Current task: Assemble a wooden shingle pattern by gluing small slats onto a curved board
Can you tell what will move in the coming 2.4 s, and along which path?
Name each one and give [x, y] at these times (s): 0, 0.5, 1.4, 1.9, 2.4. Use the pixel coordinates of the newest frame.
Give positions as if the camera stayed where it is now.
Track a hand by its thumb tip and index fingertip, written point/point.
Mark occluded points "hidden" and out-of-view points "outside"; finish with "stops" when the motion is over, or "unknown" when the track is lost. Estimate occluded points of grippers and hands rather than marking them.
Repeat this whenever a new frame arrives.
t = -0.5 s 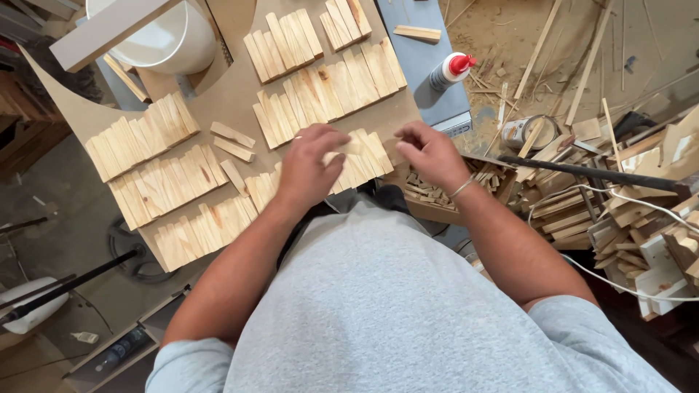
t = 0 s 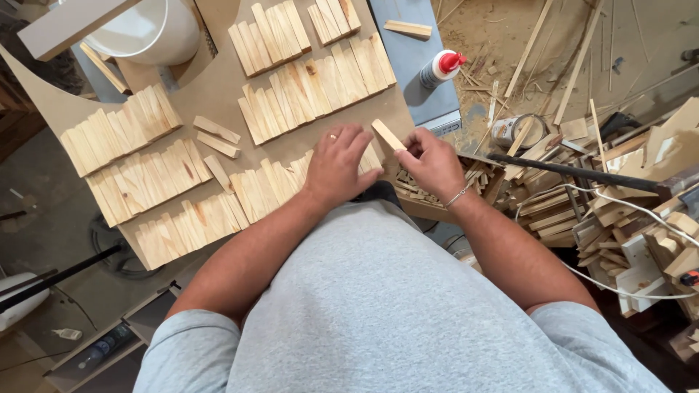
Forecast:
small pale wooden slat: [389, 136] [377, 143] stops
left hand: [381, 172]/[372, 136] [379, 174]/[369, 151] [226, 175]/[214, 177] [184, 170]/[179, 170] [150, 146]/[151, 144]
right hand: [397, 156]/[405, 150] [388, 153]/[391, 152] [390, 149]/[390, 147] [289, 206]/[290, 197] [221, 154]/[223, 152]

